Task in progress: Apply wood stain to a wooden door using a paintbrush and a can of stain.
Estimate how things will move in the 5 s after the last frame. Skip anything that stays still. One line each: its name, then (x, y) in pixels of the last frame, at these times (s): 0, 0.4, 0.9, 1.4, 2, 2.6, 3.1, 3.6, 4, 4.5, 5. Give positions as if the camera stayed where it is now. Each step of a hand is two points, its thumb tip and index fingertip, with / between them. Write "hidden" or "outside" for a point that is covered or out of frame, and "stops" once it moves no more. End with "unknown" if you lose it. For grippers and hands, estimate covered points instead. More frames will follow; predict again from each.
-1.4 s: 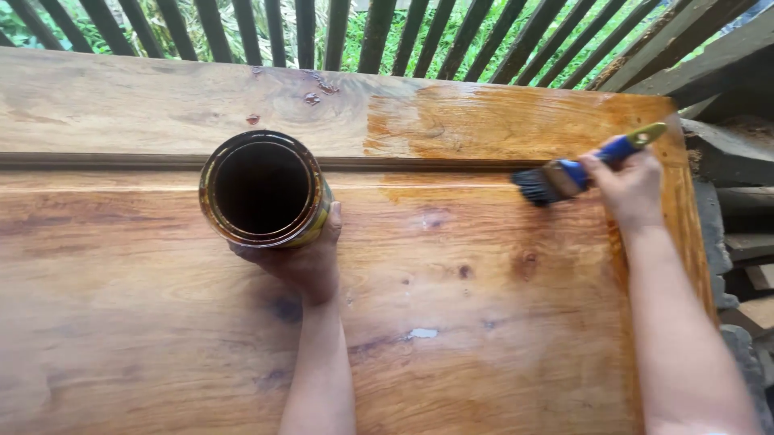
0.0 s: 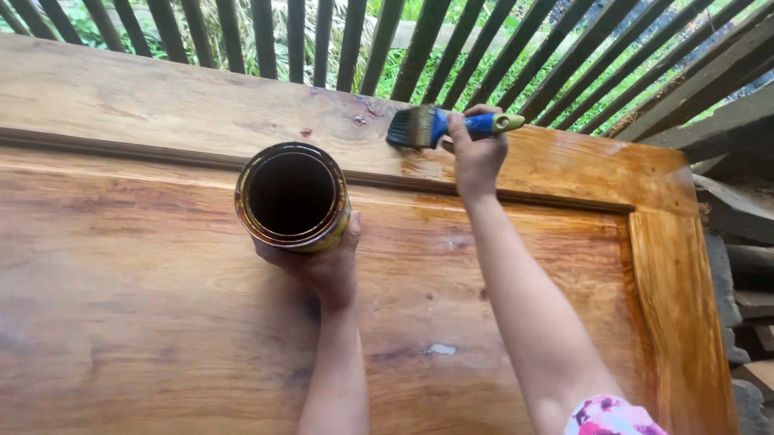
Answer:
open can of wood stain: (293, 199) (286, 198) (279, 199) (281, 194) (283, 197) (288, 198) (290, 194) (292, 194) (294, 192) (309, 184) (357, 247)
blue-handled paintbrush: (450, 126) (532, 110) (345, 70) (413, 76) (468, 95) (395, 106) (610, 144) (496, 146) (530, 161) (750, 242) outside
left hand: (355, 216)/(260, 223) (347, 212)/(255, 223) (345, 214)/(275, 216) (340, 208)/(245, 215) (344, 212)/(247, 219) (349, 209)/(254, 215) (352, 211)/(255, 213) (354, 211)/(261, 214) (356, 212)/(263, 211) (366, 214)/(279, 207) (400, 280)/(315, 250)
right hand: (456, 114)/(473, 112) (532, 93)/(549, 90) (337, 60)/(348, 59) (412, 61)/(425, 59) (471, 74)/(480, 75) (388, 91)/(396, 95) (621, 130)/(629, 129) (491, 136)/(494, 132) (542, 148)/(551, 147) (767, 231)/outside outside

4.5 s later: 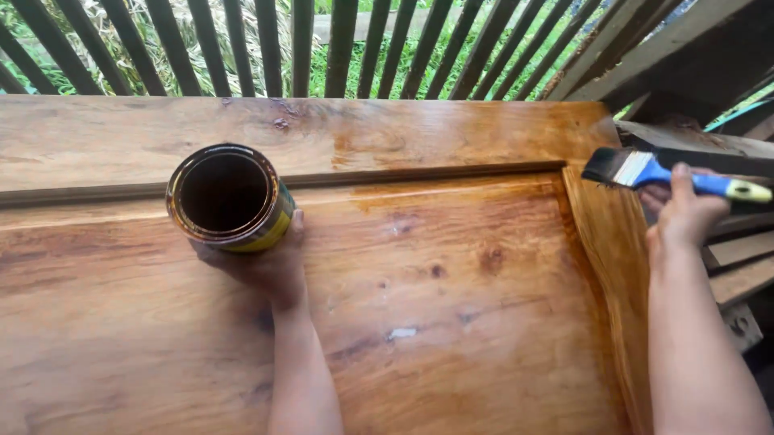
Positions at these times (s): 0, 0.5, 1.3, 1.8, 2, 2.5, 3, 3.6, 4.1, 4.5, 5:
open can of wood stain: (229, 199) (286, 253) outside outside outside outside outside outside outside outside outside
blue-handled paintbrush: (665, 178) (636, 431) outside outside outside outside outside outside hidden hidden outside
left hand: (297, 219)/(199, 228) (340, 277)/(241, 265) outside outside outside outside outside outside outside outside outside
right hand: (677, 165)/(684, 167) outside outside outside outside outside outside outside unknown

